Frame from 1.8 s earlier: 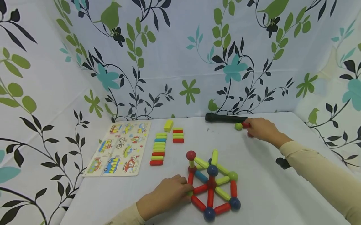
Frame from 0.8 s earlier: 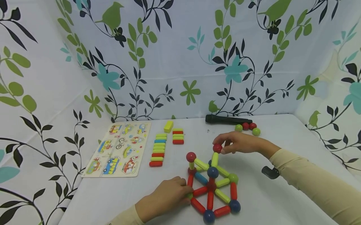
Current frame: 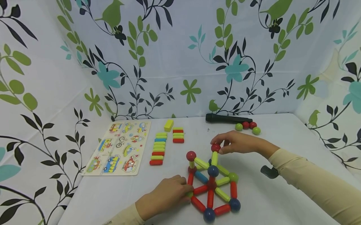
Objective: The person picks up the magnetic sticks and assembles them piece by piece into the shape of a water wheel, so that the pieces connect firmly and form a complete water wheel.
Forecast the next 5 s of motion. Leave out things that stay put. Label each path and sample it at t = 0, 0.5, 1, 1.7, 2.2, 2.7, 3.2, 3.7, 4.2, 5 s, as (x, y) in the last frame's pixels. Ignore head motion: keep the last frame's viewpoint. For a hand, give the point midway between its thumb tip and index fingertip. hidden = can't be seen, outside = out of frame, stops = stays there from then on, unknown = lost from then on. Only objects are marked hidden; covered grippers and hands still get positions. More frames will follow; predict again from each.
red magnetic ball: (215, 148) (215, 148) (215, 148) (215, 148) (215, 148) (215, 148) (215, 148) (209, 146) stops
red magnetic stick: (178, 141) (178, 141) (181, 141) (181, 142) (193, 146) (200, 152) (199, 151) stops
left hand: (189, 197) (178, 158) (176, 144) (176, 144) (189, 147) (195, 152) (195, 150) (194, 150) (194, 149) (188, 153)
right hand: (212, 149) (219, 150) (230, 172) (227, 177) (225, 173) (225, 173) (219, 159) (214, 152) (213, 153) (208, 170)

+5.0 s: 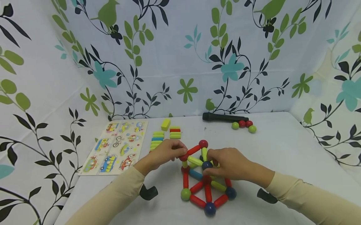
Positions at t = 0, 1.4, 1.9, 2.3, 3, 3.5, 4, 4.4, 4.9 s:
red magnetic ball: (203, 144) (203, 144) (211, 144) (224, 148) (228, 153) stops
red magnetic stick: (193, 150) (193, 150) (200, 148) (212, 147) (215, 148) stops
red magnetic stick: (157, 162) (157, 162) (157, 162) (157, 162) (158, 165) (184, 161) (196, 165) stops
left hand: (184, 151) (183, 152) (174, 145) (154, 160) (155, 165) (182, 163) (195, 166) (195, 165) (159, 155)
right hand: (204, 168) (219, 170) (224, 176) (227, 187) (223, 193) stops

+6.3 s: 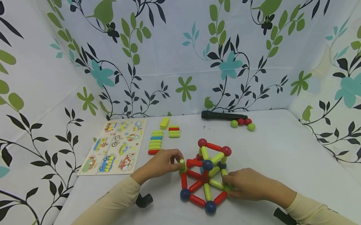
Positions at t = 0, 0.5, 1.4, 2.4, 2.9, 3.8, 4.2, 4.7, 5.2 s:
green magnetic ball: (252, 127) (251, 127) (249, 127) (181, 160) stops
red magnetic stick: (153, 152) (153, 152) (153, 152) (153, 152) (153, 152) (155, 153) (155, 154) (181, 146) (187, 147)
left hand: (179, 164) (173, 168) (182, 196) (182, 195) (182, 196) (152, 154) (152, 156) (177, 145) (184, 146)
right hand: (222, 192) (239, 137) (245, 127) (177, 161) (179, 155) (231, 187) (226, 191) stops

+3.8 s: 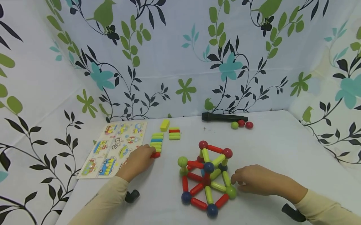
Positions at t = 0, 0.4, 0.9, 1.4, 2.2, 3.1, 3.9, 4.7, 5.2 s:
red magnetic stick: (156, 155) (156, 156) (182, 148) (187, 149) (191, 151) (196, 149) (194, 151) stops
left hand: (152, 156) (152, 158) (178, 147) (185, 148) (189, 151) (194, 151) (160, 152) (184, 198) (186, 198)
right hand: (232, 190) (228, 193) (225, 194) (225, 193) (225, 193) (225, 194) (228, 182) (220, 162) (220, 164)

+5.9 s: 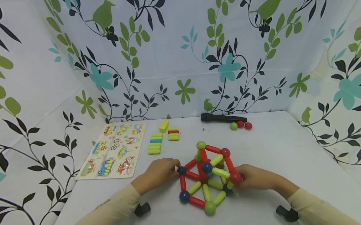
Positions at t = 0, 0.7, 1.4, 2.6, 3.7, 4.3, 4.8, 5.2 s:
yellow-green magnetic stick: (154, 152) (157, 151) (178, 159) (181, 165) stops
yellow-green magnetic stick: (155, 148) (155, 148) (155, 148) (157, 150) (196, 161) stops
left hand: (176, 172) (153, 151) (174, 160) (151, 150) (191, 162) (189, 169) (183, 196) (183, 197)
right hand: (226, 185) (230, 186) (225, 188) (226, 188) (226, 189) (230, 179) (246, 123) (245, 126)

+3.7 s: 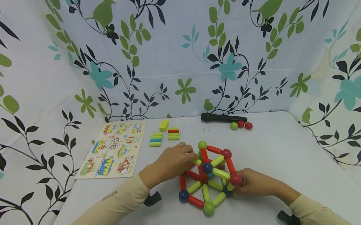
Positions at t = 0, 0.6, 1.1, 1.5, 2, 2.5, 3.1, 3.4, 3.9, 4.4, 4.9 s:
red magnetic ball: (248, 126) (248, 126) (248, 126) (247, 126) (217, 110) (181, 155) (182, 158) stops
left hand: (191, 162) (190, 169) (183, 196) (183, 197) (183, 198) (182, 198) (182, 197) (182, 198) (180, 190) (156, 145) (152, 148)
right hand: (226, 189) (231, 179) (247, 123) (246, 126) (213, 113) (178, 158) (179, 161) (179, 161) (193, 152) (223, 161) (237, 178)

